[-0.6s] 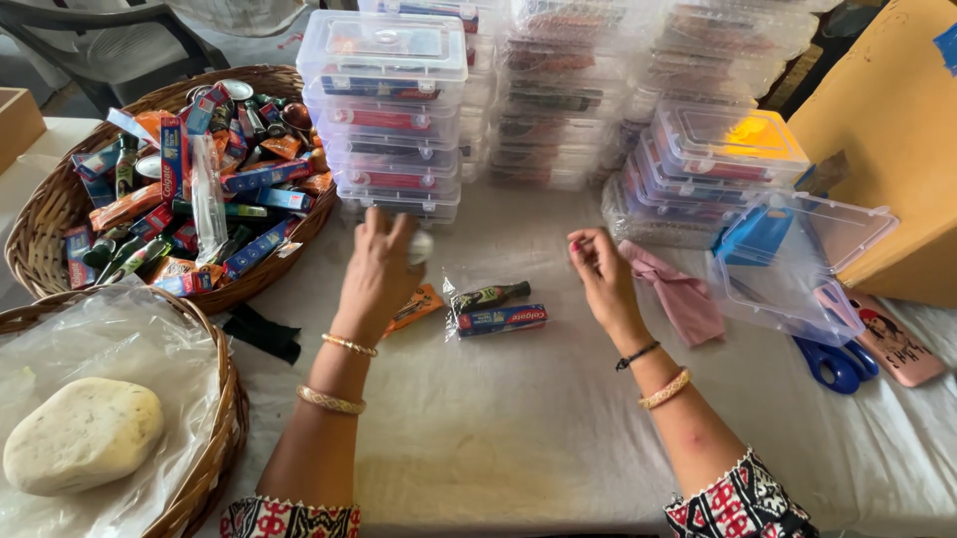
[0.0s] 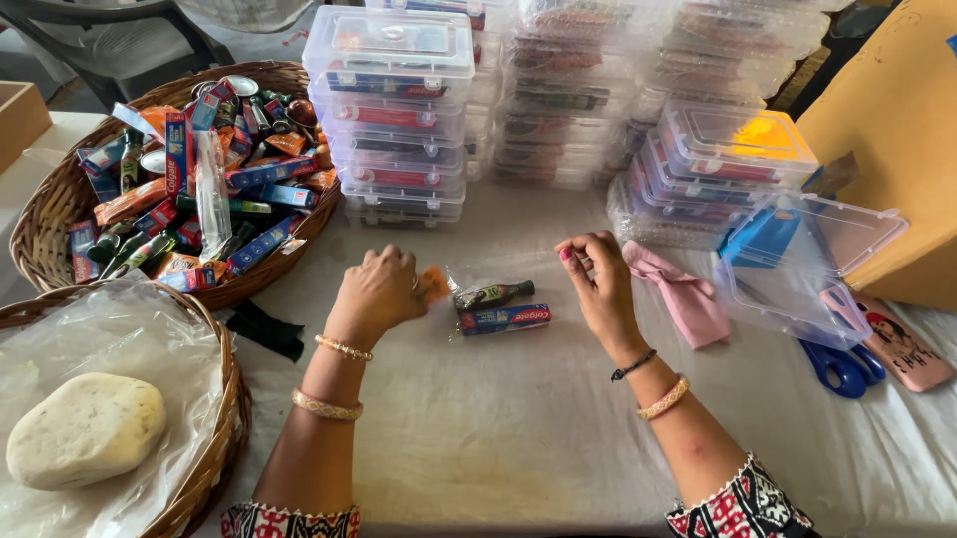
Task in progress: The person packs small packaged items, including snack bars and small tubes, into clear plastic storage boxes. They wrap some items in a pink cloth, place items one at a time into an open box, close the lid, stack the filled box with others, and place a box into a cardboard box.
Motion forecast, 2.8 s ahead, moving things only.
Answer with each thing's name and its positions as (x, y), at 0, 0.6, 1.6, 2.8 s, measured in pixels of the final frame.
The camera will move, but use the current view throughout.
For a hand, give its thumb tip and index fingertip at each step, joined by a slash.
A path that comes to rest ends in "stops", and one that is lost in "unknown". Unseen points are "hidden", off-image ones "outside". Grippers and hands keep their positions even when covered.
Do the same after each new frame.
orange snack bar packet: (428, 288) (608, 239) (514, 270) (466, 277)
left hand: (426, 306)/(409, 272) (474, 273)/(460, 245) (461, 270)/(450, 254) (541, 317)/(532, 238)
right hand: (561, 254)/(560, 251) (617, 238)/(637, 217) (543, 273)/(538, 269) (520, 297)/(523, 269)

